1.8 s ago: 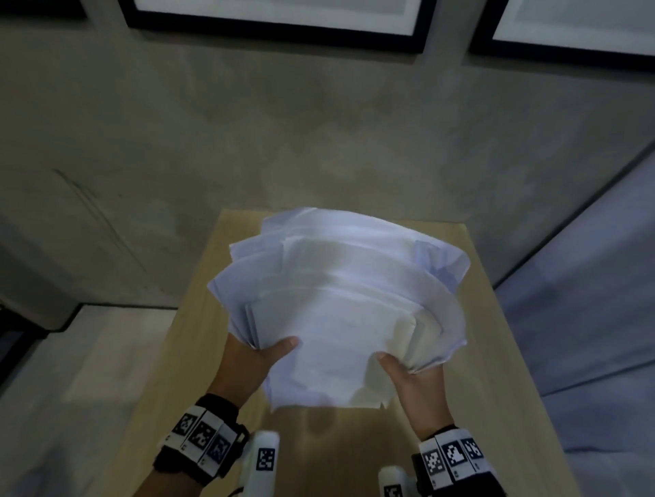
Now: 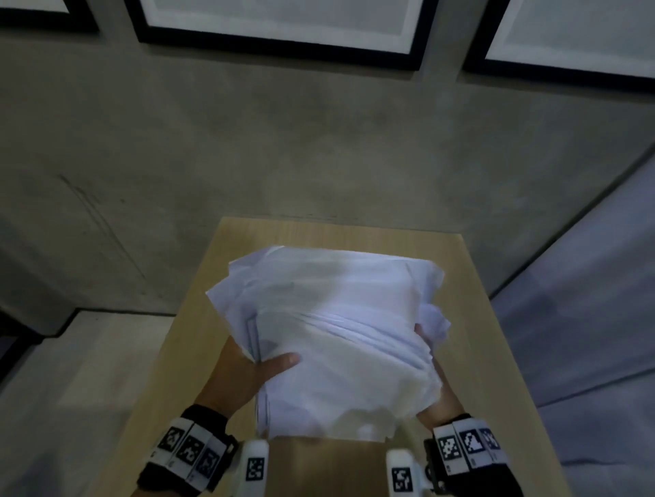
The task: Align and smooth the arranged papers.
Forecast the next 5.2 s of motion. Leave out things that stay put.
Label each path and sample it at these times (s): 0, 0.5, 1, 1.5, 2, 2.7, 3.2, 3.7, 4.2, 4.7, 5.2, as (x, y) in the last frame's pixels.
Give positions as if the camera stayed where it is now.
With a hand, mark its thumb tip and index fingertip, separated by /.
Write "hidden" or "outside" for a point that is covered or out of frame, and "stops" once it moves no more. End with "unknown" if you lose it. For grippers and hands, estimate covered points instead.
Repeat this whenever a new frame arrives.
stack of white papers: (336, 340) (338, 342) (340, 318) (341, 320) (340, 330) (346, 313) (343, 345) (342, 342) (346, 329) (347, 305) (344, 337)
left hand: (296, 355)/(282, 315) (294, 346)/(299, 322) (306, 314)/(294, 296) (306, 314)/(295, 296) (303, 314)/(290, 285) (310, 301)/(290, 278) (291, 274)/(285, 289) (304, 314)/(281, 274) (306, 319)/(289, 285) (301, 307)/(293, 289) (293, 327)/(294, 315)

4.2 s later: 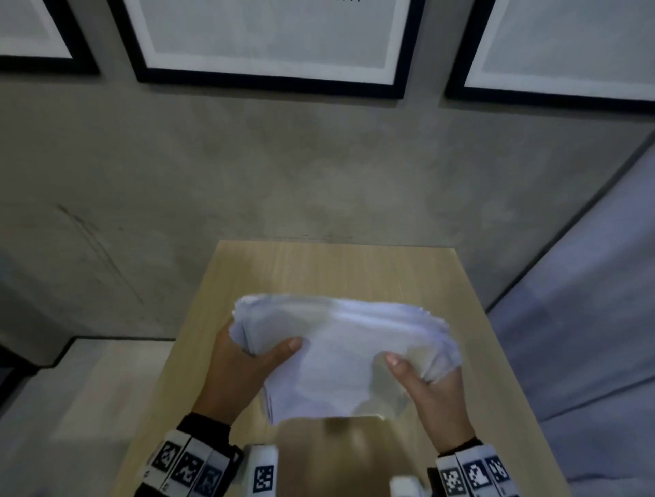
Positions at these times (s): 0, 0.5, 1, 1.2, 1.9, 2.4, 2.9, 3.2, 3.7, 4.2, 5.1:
stack of white papers: (341, 354) (342, 330) (341, 359) (348, 338) (339, 337) (345, 352) (335, 344) (351, 320) (340, 342) (348, 350) (330, 363)
left hand: (301, 346)/(285, 312) (297, 333)/(288, 315) (291, 351)/(291, 339) (316, 334)/(317, 322) (311, 335)/(299, 329) (301, 347)/(295, 367) (300, 327)/(299, 311) (305, 346)/(309, 340) (304, 345)/(291, 326) (299, 331)/(296, 348) (281, 405)/(278, 401)
right hand: (384, 357)/(397, 336) (390, 343)/(412, 318) (386, 374)/(387, 389) (389, 357)/(394, 343) (378, 366)/(374, 363) (386, 372)/(390, 370) (386, 381)/(380, 382) (382, 358)/(382, 350) (383, 356)/(388, 347) (380, 384)/(384, 387) (378, 426)/(372, 419)

